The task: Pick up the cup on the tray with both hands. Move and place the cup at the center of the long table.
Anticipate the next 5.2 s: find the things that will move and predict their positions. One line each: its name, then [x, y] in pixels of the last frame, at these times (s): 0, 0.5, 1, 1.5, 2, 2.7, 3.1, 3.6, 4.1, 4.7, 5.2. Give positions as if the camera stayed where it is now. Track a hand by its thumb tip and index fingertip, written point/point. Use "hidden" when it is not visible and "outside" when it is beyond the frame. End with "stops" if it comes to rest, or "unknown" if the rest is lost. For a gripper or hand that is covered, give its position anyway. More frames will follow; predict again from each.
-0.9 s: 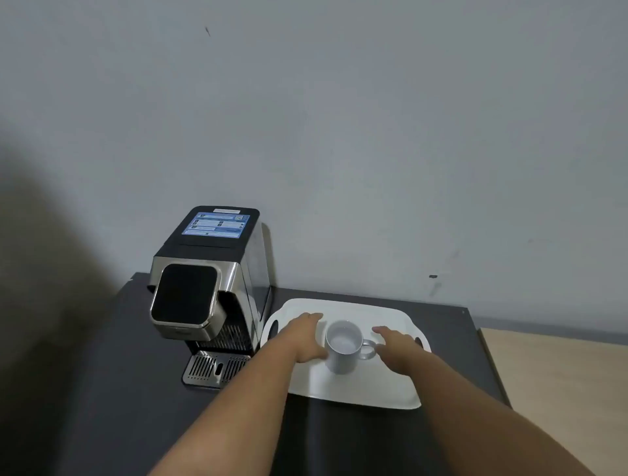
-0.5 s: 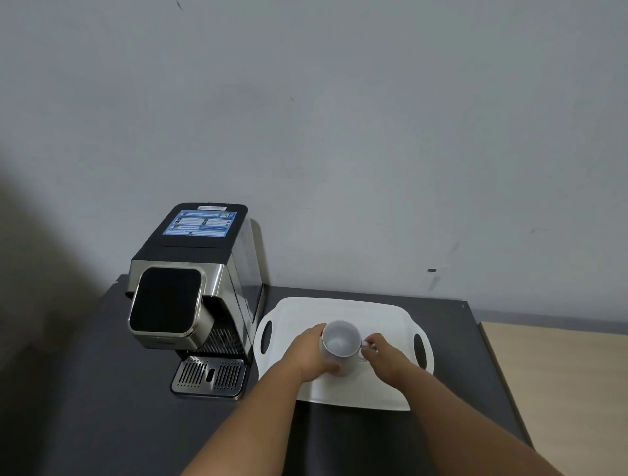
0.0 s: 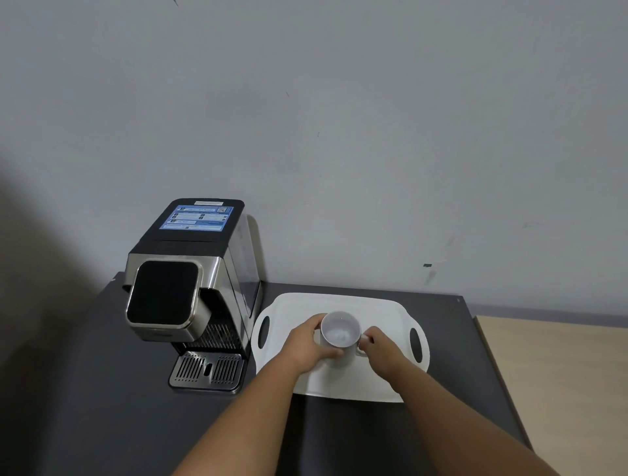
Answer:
silver mug: [341, 338] [372, 340] [453, 387] hidden hidden hidden hidden hidden hidden hidden hidden
left hand: [340, 356]/[331, 321] [375, 356]/[362, 309] [448, 396]/[432, 335] outside unknown
right hand: [363, 339]/[361, 347] [400, 337]/[401, 351] [514, 380]/[507, 406] unknown

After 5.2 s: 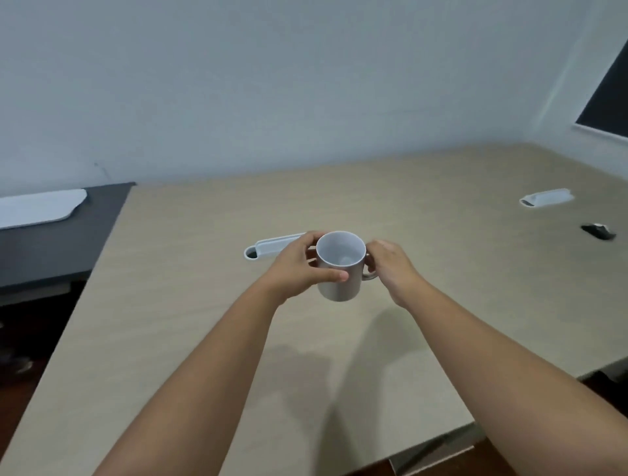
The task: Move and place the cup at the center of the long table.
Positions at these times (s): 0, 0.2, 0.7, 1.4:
silver mug: [341, 266] [319, 261] [308, 265] [307, 279]
left hand: [345, 278]/[337, 240] [323, 272]/[315, 238] [310, 278]/[299, 252] [310, 293]/[300, 268]
right hand: [370, 250]/[370, 259] [341, 246]/[346, 252] [322, 253]/[320, 264] [325, 270]/[321, 277]

